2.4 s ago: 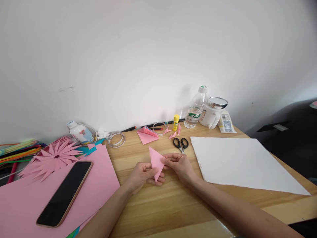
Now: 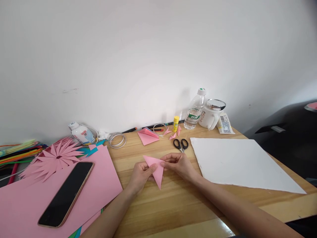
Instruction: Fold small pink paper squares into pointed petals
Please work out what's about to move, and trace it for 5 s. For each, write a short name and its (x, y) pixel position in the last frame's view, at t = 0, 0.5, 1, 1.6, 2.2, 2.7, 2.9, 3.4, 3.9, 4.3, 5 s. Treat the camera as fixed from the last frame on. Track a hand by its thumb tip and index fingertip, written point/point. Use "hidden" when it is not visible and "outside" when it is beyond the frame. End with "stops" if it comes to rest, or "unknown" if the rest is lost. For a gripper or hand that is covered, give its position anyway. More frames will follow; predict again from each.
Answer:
small pink paper square: (156, 169) (156, 169) (155, 169) (158, 170) (158, 170) (158, 171) (158, 172) (157, 166) (157, 163) stops
left hand: (159, 165)/(162, 167) (160, 166)/(161, 166) (160, 165)/(161, 166) (159, 166)/(161, 166) (155, 163)/(158, 165) (154, 162)/(157, 164) (152, 160)/(154, 165) (162, 171)/(164, 171) (161, 169)/(163, 172) (161, 167)/(163, 175) (162, 168)/(164, 167)
right hand: (162, 167)/(161, 162) (160, 165)/(161, 163) (160, 166)/(160, 163) (160, 166)/(161, 166) (160, 167)/(161, 165) (161, 169)/(161, 166) (161, 169)/(161, 166) (162, 164)/(162, 162) (162, 161)/(162, 159) stops

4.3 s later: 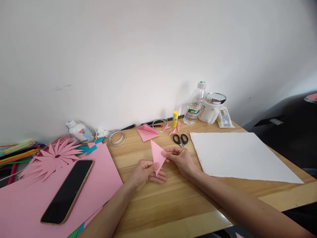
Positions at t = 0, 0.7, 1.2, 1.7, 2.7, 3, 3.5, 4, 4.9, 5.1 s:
small pink paper square: (158, 156) (158, 158) (157, 158) (156, 158) (162, 177) (162, 179) (161, 171) (167, 157) (161, 163) (158, 162)
left hand: (161, 163)/(163, 171) (162, 164)/(164, 163) (159, 160)/(162, 162) (159, 159)/(163, 165) (160, 175)/(158, 184) (160, 177)/(157, 186) (160, 170)/(158, 178) (158, 168)/(158, 175) (155, 157)/(155, 165) (153, 156)/(154, 162)
right hand: (162, 154)/(163, 153) (163, 155)/(163, 153) (162, 157)/(162, 156) (162, 157)/(162, 155) (161, 170)/(157, 157) (166, 169)/(161, 157) (165, 156)/(162, 150) (167, 151)/(169, 146) (165, 159)/(164, 158) (167, 149)/(167, 156)

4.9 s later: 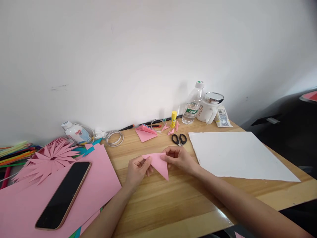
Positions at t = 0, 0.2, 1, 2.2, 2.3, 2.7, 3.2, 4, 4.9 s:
small pink paper square: (159, 164) (156, 163) (153, 166) (149, 165) (149, 165) (149, 166) (149, 165) (150, 166) (150, 163)
black-handled scissors: (180, 141) (180, 141) (167, 155) (162, 163) (162, 163) (162, 162) (163, 162) (163, 162) (173, 144)
left hand: (153, 158)/(153, 166) (151, 156)/(152, 163) (149, 156)/(147, 165) (146, 155)/(146, 162) (146, 155)/(147, 162) (147, 156)/(148, 162) (148, 156)/(146, 164) stops
right hand: (163, 159)/(162, 159) (165, 150)/(165, 156) (176, 152)/(166, 150) (163, 172)/(154, 161) (164, 172)/(154, 162) (164, 168)/(155, 161) (163, 165)/(157, 165) (165, 167)/(158, 163) (179, 149)/(172, 143)

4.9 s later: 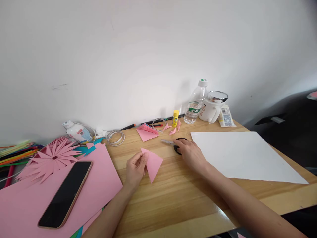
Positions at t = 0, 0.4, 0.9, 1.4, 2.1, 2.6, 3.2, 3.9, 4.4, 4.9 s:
small pink paper square: (152, 163) (153, 161) (157, 162) (156, 164) (158, 159) (156, 157) (155, 155) (155, 159) (155, 151) (156, 158)
left hand: (149, 155)/(147, 165) (149, 153)/(149, 161) (154, 156)/(157, 158) (157, 162)/(160, 154) (155, 159)/(158, 154) (155, 161)/(156, 151) (156, 159)/(158, 157) (153, 159)/(152, 153) (146, 153)/(141, 147) (147, 152)/(147, 148)
right hand: (181, 149)/(173, 143) (186, 146)/(177, 141) (164, 161)/(160, 156) (163, 170)/(156, 165) (167, 155)/(162, 156) (162, 172)/(160, 158) (163, 161)/(162, 156) (165, 161)/(164, 156) (169, 154)/(164, 152) (166, 156)/(164, 149)

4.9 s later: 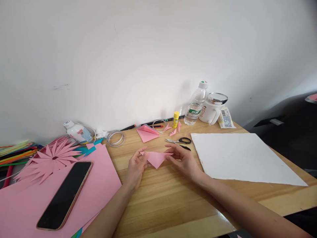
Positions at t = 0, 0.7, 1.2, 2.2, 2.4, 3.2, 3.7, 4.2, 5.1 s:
left hand: (147, 153)/(148, 149) (151, 157)/(149, 150) (154, 159)/(148, 145) (160, 168)/(162, 160) (159, 167)/(161, 164) (158, 165)/(157, 165) (159, 163)/(154, 153) (159, 164)/(158, 162) (157, 162)/(158, 159)
right hand: (167, 157)/(165, 150) (166, 158)/(163, 155) (169, 156)/(168, 156) (165, 166)/(162, 161) (164, 167)/(161, 162) (164, 165)/(165, 164) (164, 163)/(167, 159) (164, 162)/(164, 159) (164, 161)/(164, 159)

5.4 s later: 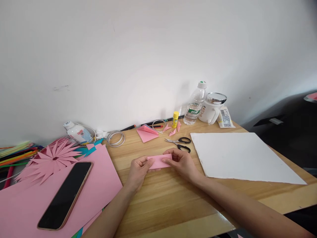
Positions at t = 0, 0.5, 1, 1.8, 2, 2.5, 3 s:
small pink paper square: (159, 161) (159, 161) (160, 161) (160, 168) stops
left hand: (156, 161)/(158, 159) (154, 159)/(158, 158) (155, 160)/(158, 159) (162, 167)/(163, 168) (161, 165)/(164, 163) stops

